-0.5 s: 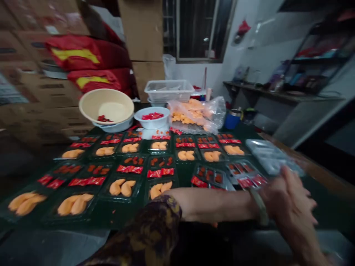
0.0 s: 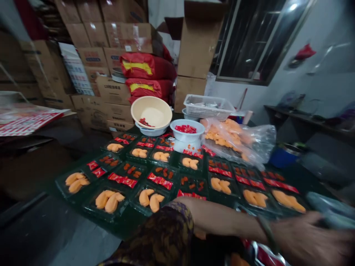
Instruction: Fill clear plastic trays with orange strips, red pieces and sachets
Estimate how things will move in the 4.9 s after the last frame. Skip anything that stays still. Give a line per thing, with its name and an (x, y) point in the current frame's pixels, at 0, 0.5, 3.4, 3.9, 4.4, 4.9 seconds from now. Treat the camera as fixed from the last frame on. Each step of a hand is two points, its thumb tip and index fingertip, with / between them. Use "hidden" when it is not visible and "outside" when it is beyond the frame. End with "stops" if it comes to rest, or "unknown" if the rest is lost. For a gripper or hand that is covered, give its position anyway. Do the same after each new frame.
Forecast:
stack of clear plastic lids: hidden hidden hidden (203, 81) (241, 117) hidden

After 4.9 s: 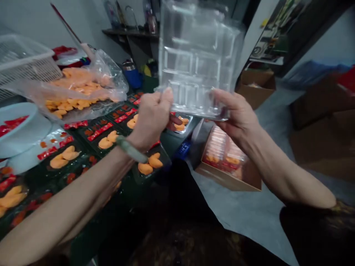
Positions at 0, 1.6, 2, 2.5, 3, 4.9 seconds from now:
stack of clear plastic lids: (199, 63) (185, 170) (213, 168) (148, 198) (96, 235) (103, 231)
left hand: (171, 90)/(176, 107) (175, 173)/(176, 183) (203, 171)/(209, 164) (96, 211)/(144, 165) outside/(94, 183) (63, 214)/(111, 221)
right hand: (213, 92)/(210, 91) (187, 136)/(184, 142) (214, 157)/(214, 160) (137, 186)/(138, 179) (74, 235)/(93, 209) (63, 245)/(97, 222)

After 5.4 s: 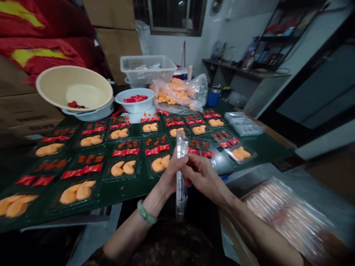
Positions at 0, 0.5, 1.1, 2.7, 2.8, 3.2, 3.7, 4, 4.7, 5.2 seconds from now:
stack of clear plastic lids: (181, 174) (200, 169) (177, 162) (190, 167) (190, 166) (190, 167) (187, 164) (169, 156) (185, 151) (183, 149)
clear plastic lid: hidden hidden (233, 146) (243, 146) stops
clear plastic lid: hidden hidden hidden hidden hidden hidden hidden (195, 158) (203, 158) (201, 157)
right hand: (180, 166)/(183, 171) (187, 170)/(195, 165) (238, 134)/(236, 131) (184, 160)/(192, 166) (184, 160)/(192, 166) (186, 159)/(192, 163) (184, 160)/(189, 164) (201, 147)/(209, 152) (217, 153)/(221, 154) (202, 153)/(202, 145)

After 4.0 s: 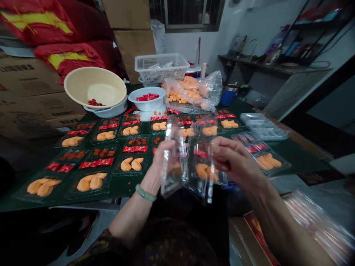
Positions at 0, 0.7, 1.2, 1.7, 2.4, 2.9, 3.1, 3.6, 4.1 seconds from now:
stack of clear plastic lids: (173, 157) (191, 153) (189, 151) (226, 154) (222, 145) (171, 140) (170, 135) (177, 142) (185, 149)
clear plastic lid: (261, 153) (261, 153) (261, 153) (258, 152) (288, 117) (246, 110) (236, 113) (256, 152) (256, 155)
clear plastic lid: (201, 163) (211, 162) (208, 161) hidden hidden (208, 162) stops
left hand: (173, 142)/(180, 135) (201, 140)/(202, 140) (197, 134)/(199, 133) (227, 132)/(241, 135) (221, 121)/(233, 123) (162, 118)/(180, 113) (162, 116)/(176, 113) unknown
right hand: (209, 151)/(217, 157) (227, 156)/(232, 158) (210, 155)/(211, 147) (265, 152)/(271, 148) (305, 128)/(306, 128) (254, 109)/(256, 109) (245, 109)/(245, 109) (265, 149)/(266, 145) (269, 151)/(272, 147)

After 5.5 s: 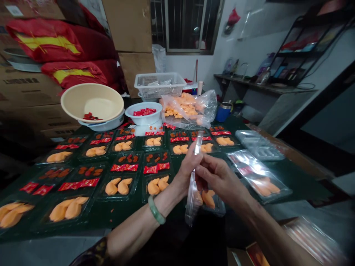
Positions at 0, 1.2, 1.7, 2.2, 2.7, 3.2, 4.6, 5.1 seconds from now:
stack of clear plastic lids: (195, 179) (163, 155) (163, 154) (162, 160) (165, 160) (165, 163) (163, 154) (155, 149)
clear plastic lid: hidden hidden hidden hidden hidden hidden (188, 134) (197, 139)
right hand: (192, 166)/(197, 174) (229, 125)/(233, 126) (220, 125)/(225, 123) (212, 135)/(224, 131) (215, 134)/(229, 132) (216, 133)/(230, 133) (192, 131)/(197, 138) unknown

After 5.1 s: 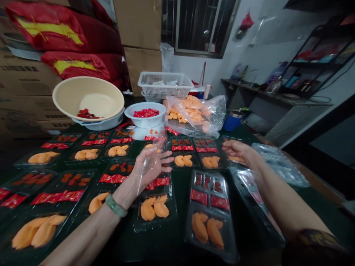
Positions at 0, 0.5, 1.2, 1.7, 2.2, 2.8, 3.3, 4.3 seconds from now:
stack of clear plastic lids: (154, 164) (149, 166) (152, 174) (160, 182) (166, 196) (216, 223) (157, 191) (199, 210)
filled clear snack tray: (156, 191) (156, 191) (156, 191) (156, 191) (156, 191) (156, 191) (156, 191) (200, 216)
left hand: (155, 149)/(167, 140) (152, 148)/(164, 140) (152, 154)/(165, 145) (160, 151)/(176, 146) unknown

